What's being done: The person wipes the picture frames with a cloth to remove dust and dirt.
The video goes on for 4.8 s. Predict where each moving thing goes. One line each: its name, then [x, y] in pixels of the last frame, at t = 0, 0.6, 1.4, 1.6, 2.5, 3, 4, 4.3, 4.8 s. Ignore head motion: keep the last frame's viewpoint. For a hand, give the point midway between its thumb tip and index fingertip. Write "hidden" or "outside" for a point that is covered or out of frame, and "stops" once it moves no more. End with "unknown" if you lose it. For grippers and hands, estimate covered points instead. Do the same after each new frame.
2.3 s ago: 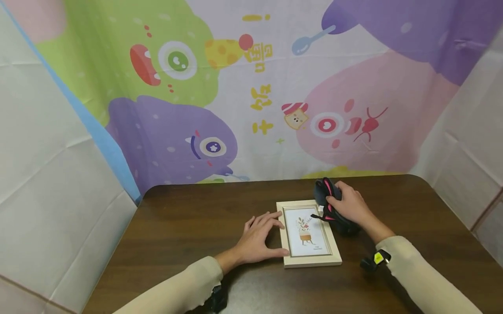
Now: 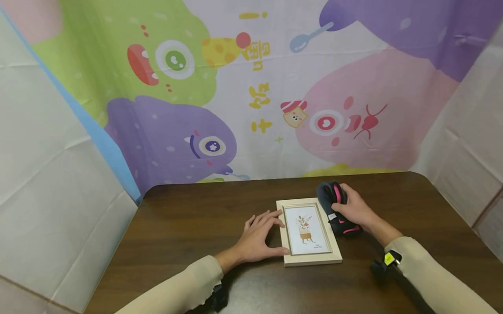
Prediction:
dark gray cloth with pink trim: [337, 209] [336, 207] [346, 234] [345, 235] [337, 210] [338, 208] [322, 233] [313, 254] [316, 257]
right hand: [326, 197] [326, 195] [335, 217] [334, 218] [326, 197] [327, 195] [320, 231] [309, 251] [306, 262]

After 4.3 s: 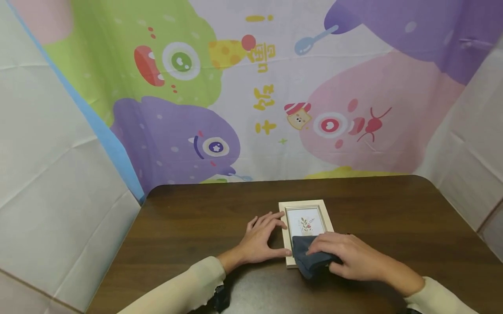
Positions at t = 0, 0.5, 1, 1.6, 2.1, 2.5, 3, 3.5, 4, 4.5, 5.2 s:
dark gray cloth with pink trim: [316, 256] [319, 259] [340, 258] [331, 259] [311, 264] [311, 264] [332, 263] [339, 263] [315, 264] [316, 275] [310, 284]
right hand: [312, 253] [308, 264] [333, 264] [322, 264] [296, 270] [299, 271] [323, 267] [327, 265] [303, 268] [307, 275] [297, 284]

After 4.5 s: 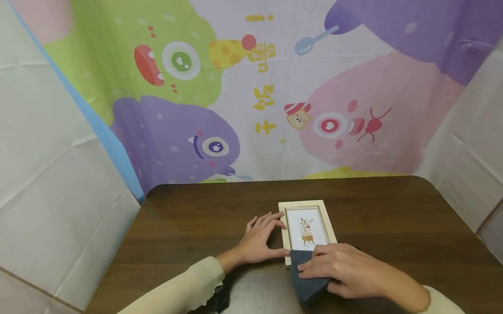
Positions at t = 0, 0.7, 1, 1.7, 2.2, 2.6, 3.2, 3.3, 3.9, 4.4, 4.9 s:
dark gray cloth with pink trim: [315, 275] [309, 284] [308, 284] [326, 286] [338, 286] [332, 287] [303, 287] [301, 286] [314, 288] [341, 287] [331, 287]
right hand: [306, 275] [297, 284] [296, 283] [322, 283] [337, 283] [323, 284] [298, 285] [295, 285] [311, 284] [339, 282] [321, 282]

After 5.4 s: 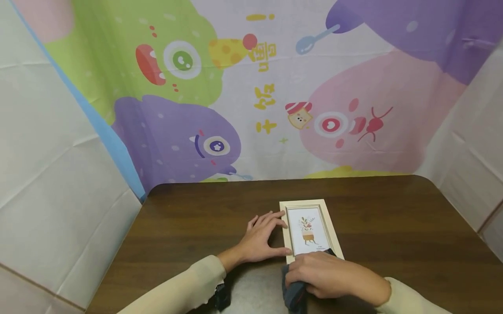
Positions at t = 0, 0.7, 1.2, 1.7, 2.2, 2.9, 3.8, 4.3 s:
dark gray cloth with pink trim: [301, 285] [306, 286] [328, 261] [350, 229] [354, 213] [358, 217] [368, 226] [368, 226]
right hand: [291, 282] [300, 280] [320, 251] [342, 224] [348, 206] [351, 212] [345, 235] [343, 232]

